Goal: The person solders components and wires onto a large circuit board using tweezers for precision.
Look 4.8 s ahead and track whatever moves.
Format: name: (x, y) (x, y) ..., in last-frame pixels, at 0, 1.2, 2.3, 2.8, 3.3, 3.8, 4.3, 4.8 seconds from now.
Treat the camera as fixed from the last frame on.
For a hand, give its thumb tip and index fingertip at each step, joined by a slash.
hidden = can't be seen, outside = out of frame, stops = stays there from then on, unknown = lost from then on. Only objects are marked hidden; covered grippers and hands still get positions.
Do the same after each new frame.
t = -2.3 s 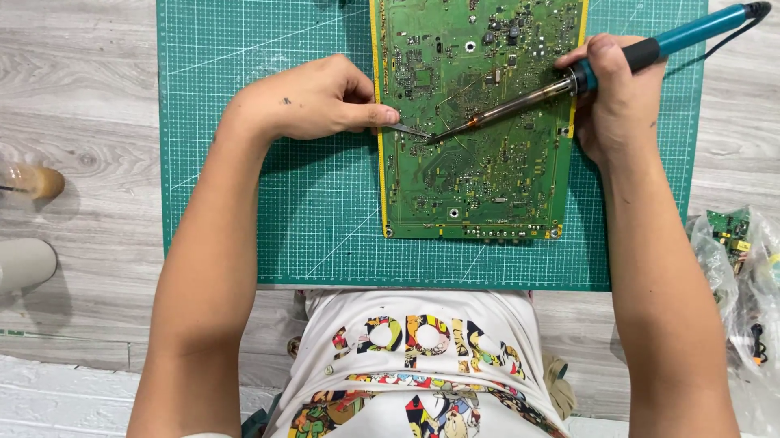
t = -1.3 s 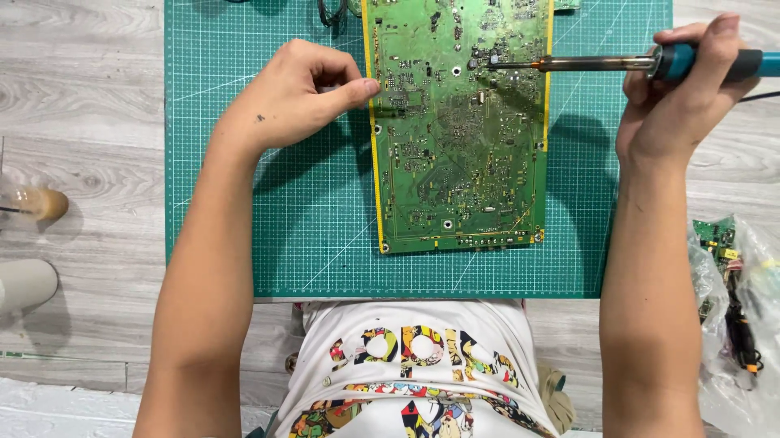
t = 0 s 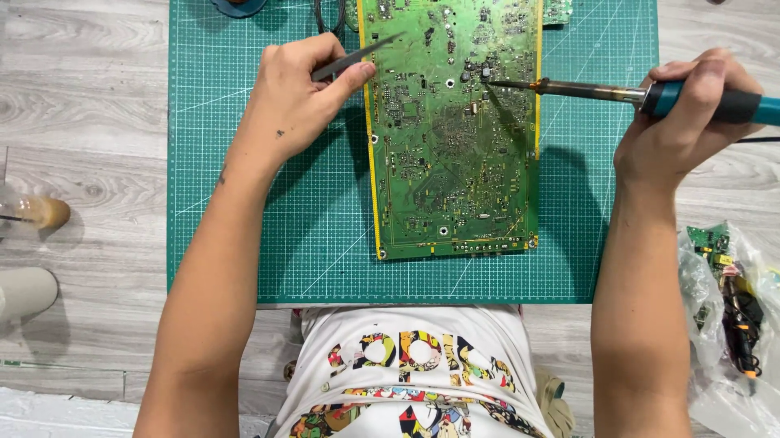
teal soldering iron: (652, 97) (618, 38) (518, 203) (581, 173) (626, 127) (605, 132) (612, 122) (611, 121)
left hand: (367, 70)/(340, 80) (377, 108)/(361, 74) (378, 106)/(361, 70) (378, 106)/(359, 70) (377, 105)/(360, 67) (376, 102)/(360, 63) (376, 97)/(345, 89) (378, 94)/(347, 96)
right hand: (708, 68)/(705, 73) (669, 6)/(666, 2) (503, 204)/(517, 175) (564, 167)/(566, 144) (645, 107)/(594, 117) (641, 123)/(597, 114) (660, 99)/(604, 107) (658, 97)/(598, 92)

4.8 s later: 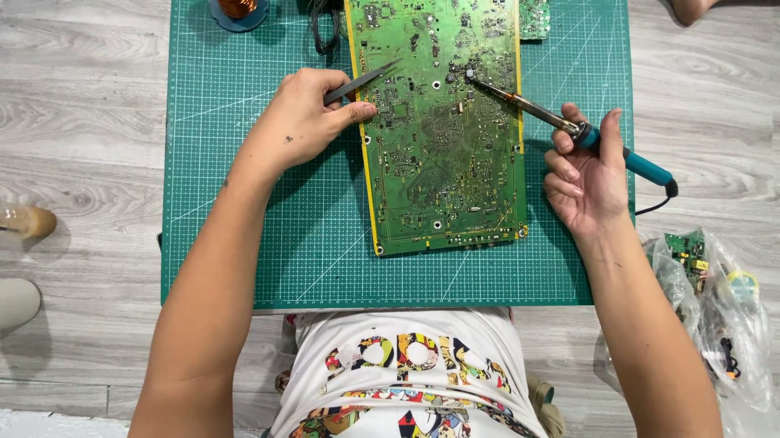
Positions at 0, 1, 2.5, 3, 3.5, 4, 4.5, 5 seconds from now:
teal soldering iron: (583, 134) (578, 129) (588, 162) (579, 118) (582, 114) (577, 108) (635, 91) (614, 95)
metal tweezers: (360, 82) (351, 75) (325, 54) (339, 103) stops
black smartphone: hidden (155, 252) (155, 252) (167, 245) (172, 242) (135, 247) outside (386, 111)
left hand: (373, 111)/(344, 113) (366, 108)/(340, 114) (329, 67)/(314, 92) (183, 80)/(198, 95) (166, 243)/(160, 255) (139, 238)/(145, 242) (20, 205)/outside (376, 169)/(352, 59)
right hand: (621, 112)/(569, 109) (627, 113)/(561, 110) (625, 138)/(578, 154) (604, 102)/(574, 119) (609, 108)/(571, 104) (606, 100)/(566, 95) (661, 94)/(627, 81) (641, 99)/(609, 80)

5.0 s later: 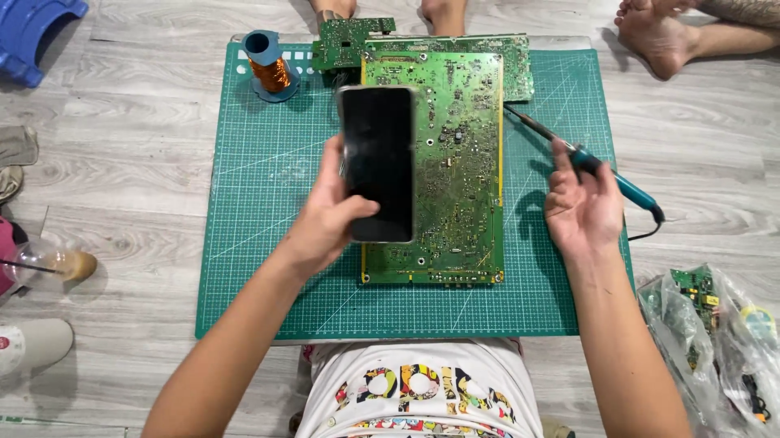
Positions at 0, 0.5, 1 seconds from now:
teal soldering iron: (578, 157) (549, 159) (549, 159)
black smartphone: (378, 164) (420, 168) (438, 156)
left hand: (371, 210)/(356, 131) (415, 212)/(392, 133) (429, 206)/(414, 116)
right hand: (605, 161)/(574, 147) (543, 179)/(526, 152) (457, 172)/(449, 133)

